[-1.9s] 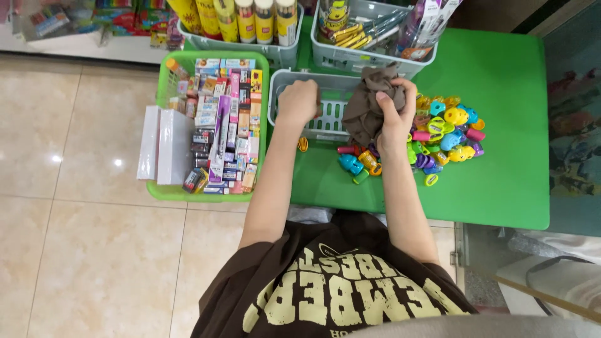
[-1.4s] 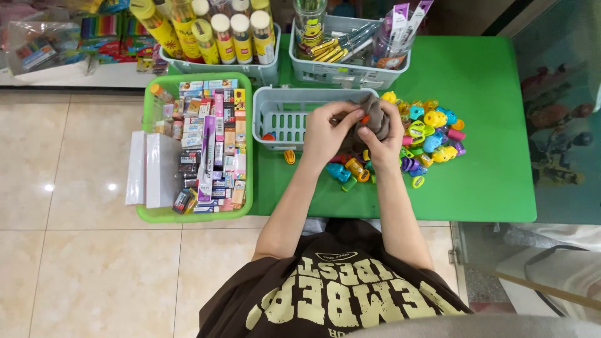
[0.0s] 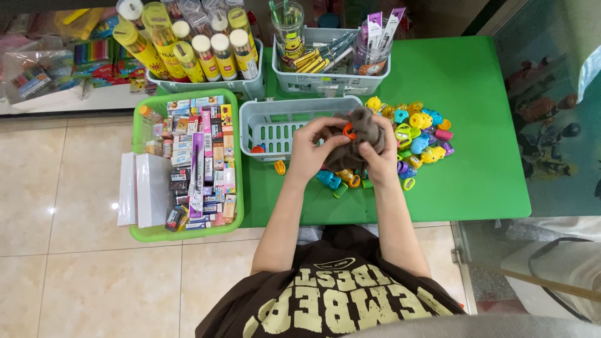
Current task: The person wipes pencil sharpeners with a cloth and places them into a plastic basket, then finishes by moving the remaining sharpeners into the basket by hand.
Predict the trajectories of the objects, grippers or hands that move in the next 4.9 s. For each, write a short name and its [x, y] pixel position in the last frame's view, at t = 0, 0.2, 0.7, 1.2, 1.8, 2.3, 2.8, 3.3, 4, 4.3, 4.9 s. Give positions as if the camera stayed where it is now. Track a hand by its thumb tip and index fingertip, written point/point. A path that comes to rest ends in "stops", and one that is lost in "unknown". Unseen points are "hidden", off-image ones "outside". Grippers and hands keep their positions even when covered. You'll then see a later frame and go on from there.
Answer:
brown cloth: [359, 139] [363, 143] [412, 147] [482, 158] [393, 122] [333, 119] [342, 121] [335, 131] [340, 136] [341, 136] [350, 138]
red-orange sharpener: [349, 131] [354, 130] [372, 142] [418, 122] [415, 126] stops
blue sharpener: [263, 146] [263, 146] [263, 146] [263, 146] hidden hidden [301, 128] [323, 113] [329, 126] [331, 120] [336, 125]
round red-orange sharpener: [257, 150] [257, 150] [257, 150] [257, 150] [257, 150] [275, 144] [294, 137] hidden hidden hidden hidden
left hand: [348, 139]/[343, 122] [352, 132]/[354, 119] [372, 153]/[372, 137] [418, 131]/[418, 116] [298, 120]/[298, 121] [275, 130]/[274, 130] [305, 136]/[302, 122] [327, 118]/[325, 110] [324, 120]/[332, 125] [332, 126]/[332, 122] [333, 129]/[335, 129]
right hand: [360, 145]/[372, 118] [354, 147]/[370, 129] [420, 140]/[431, 135] [512, 158]/[518, 149] [411, 111]/[416, 100] [335, 103]/[340, 94] [347, 104]/[350, 98] [330, 135]/[339, 106] [337, 127]/[347, 124] [344, 125]/[346, 116] [347, 133]/[357, 124]

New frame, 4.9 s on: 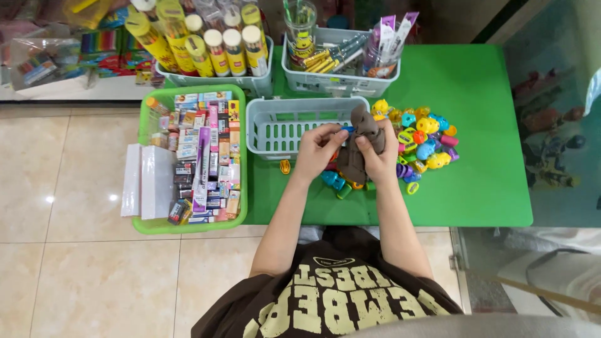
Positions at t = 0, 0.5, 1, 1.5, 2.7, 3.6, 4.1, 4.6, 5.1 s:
brown cloth: [361, 144] [363, 144] [365, 144] [422, 149] [393, 150] [381, 154] [388, 157] [375, 150] [402, 152]
blue sharpener: [347, 130] [350, 133] [352, 131] [392, 129] [423, 121] stops
round red-orange sharpener: hidden hidden hidden hidden hidden [380, 144] [381, 141] [329, 171] [325, 174]
left hand: [344, 134]/[346, 134] [351, 143]/[347, 129] [349, 139]/[348, 131] [395, 136]/[386, 127] [397, 131]/[392, 120] [382, 156]/[380, 134] [381, 157]/[381, 133] [335, 178]/[327, 160] [330, 181]/[322, 168]
right hand: [357, 138]/[368, 130] [363, 146]/[371, 124] [373, 141]/[377, 121] [437, 139]/[441, 128] [381, 151]/[397, 138] [393, 138]/[379, 132] [400, 143]/[390, 143] [397, 133]/[380, 127] [430, 138]/[416, 127]

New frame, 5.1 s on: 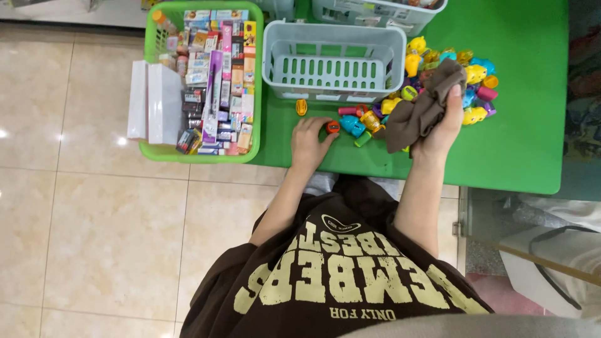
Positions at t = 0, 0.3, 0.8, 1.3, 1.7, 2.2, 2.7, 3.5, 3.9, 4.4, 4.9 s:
brown cloth: [423, 106] [406, 107] [372, 109] [375, 114] [458, 110] [522, 110] [523, 133] stops
oval amber sharpener: [301, 107] [301, 107] [334, 113] [386, 111] [444, 108] [441, 99] hidden hidden hidden hidden hidden
yellow animal-shaped sharpener: [474, 74] [474, 74] [474, 74] [474, 74] [474, 74] [474, 74] [474, 74] [426, 55] [308, 48] [304, 51] [299, 58]
left hand: [337, 135]/[330, 121] [328, 127]/[318, 114] [325, 113]/[325, 107] [359, 112]/[358, 105] [417, 120]/[418, 108] [415, 109]/[420, 98] [411, 121]/[413, 111] [409, 127]/[414, 119] [334, 94]/[334, 83] stops
right hand: [459, 90]/[443, 77] [438, 89]/[422, 77] [382, 106]/[391, 87] [367, 110]/[375, 100] [468, 99]/[486, 91] [506, 112]/[541, 104] [480, 82]/[486, 50] [418, 70]/[440, 43] [312, 63]/[314, 35] [307, 63]/[317, 48] [311, 66]/[310, 55]

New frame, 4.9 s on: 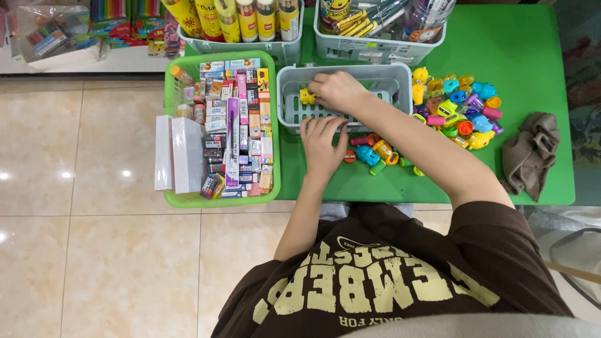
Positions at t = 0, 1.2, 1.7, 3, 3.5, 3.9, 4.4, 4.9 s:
yellow animal-shaped sharpener: [308, 96] [301, 95] [298, 97] [296, 100] [296, 101] [294, 102] stops
yellow animal-shaped sharpener: hidden hidden [401, 132] [315, 96] stops
left hand: [344, 128]/[344, 121] [342, 128]/[347, 122] [370, 140]/[376, 132] [312, 114]/[303, 116] [318, 120]/[304, 110] [324, 124]/[312, 107] [391, 144]/[396, 131] [392, 155]/[398, 148]
right hand: [318, 102]/[317, 92] [316, 99]/[314, 91] [457, 106]/[461, 101] [320, 106]/[313, 88] [316, 110]/[325, 94] [313, 105]/[325, 90] [455, 77]/[460, 76] [399, 97]/[407, 83]

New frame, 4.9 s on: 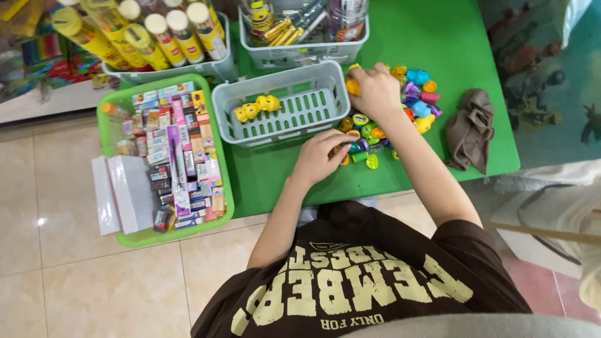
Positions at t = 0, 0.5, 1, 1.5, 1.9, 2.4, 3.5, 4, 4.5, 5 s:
orange-yellow animal-shaped sharpener: [354, 86] [327, 101] [284, 101] [286, 100] [285, 100] [282, 104] stops
yellow animal-shaped sharpener: [354, 69] [354, 69] [354, 69] [354, 69] [354, 69] [354, 69] [305, 95] [299, 95] stops
left hand: [348, 148]/[353, 141] [332, 112]/[321, 84] [262, 112]/[256, 99] [267, 115]/[265, 105] [271, 115]/[269, 107] [273, 117]/[274, 109] [285, 123]/[286, 118] [288, 129]/[289, 124] [291, 125]/[291, 121] [291, 125]/[292, 120]
right hand: [348, 92]/[353, 77] [335, 114]/[341, 86] [290, 108]/[291, 93] [291, 107]/[298, 90] [291, 104]/[295, 94] [306, 93]/[307, 81] [313, 106]/[308, 87] [300, 104]/[309, 90] [300, 107]/[301, 91] [308, 96]/[307, 87]

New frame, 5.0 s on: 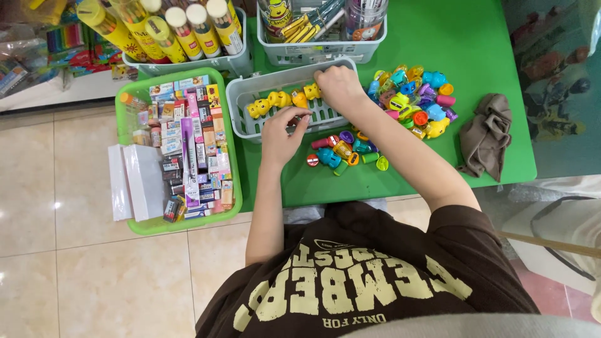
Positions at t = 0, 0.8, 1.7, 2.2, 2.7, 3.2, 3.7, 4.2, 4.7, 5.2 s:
yellow animal-shaped sharpener: [437, 128] [437, 128] [439, 127] [353, 73] [342, 83] [332, 92] stops
lime green sharpener: hidden hidden hidden hidden hidden hidden [373, 127] [371, 129] [367, 99] [261, 120]
left hand: [307, 118]/[308, 114] [352, 132]/[355, 128] [381, 144]/[384, 140] [309, 101]/[318, 97] [315, 107]/[318, 99] [327, 100]/[332, 88] [329, 133]/[336, 125] [325, 143]/[332, 136] [304, 148]/[309, 140] [280, 158]/[279, 147]
right hand: [324, 90]/[324, 82] [403, 81]/[386, 73] [434, 141]/[434, 121] [350, 82]/[359, 60] [329, 86]/[330, 75] [341, 78]/[344, 73] [370, 142]/[365, 119] [367, 140]/[378, 121] [365, 112]/[366, 91] [267, 125]/[259, 118]

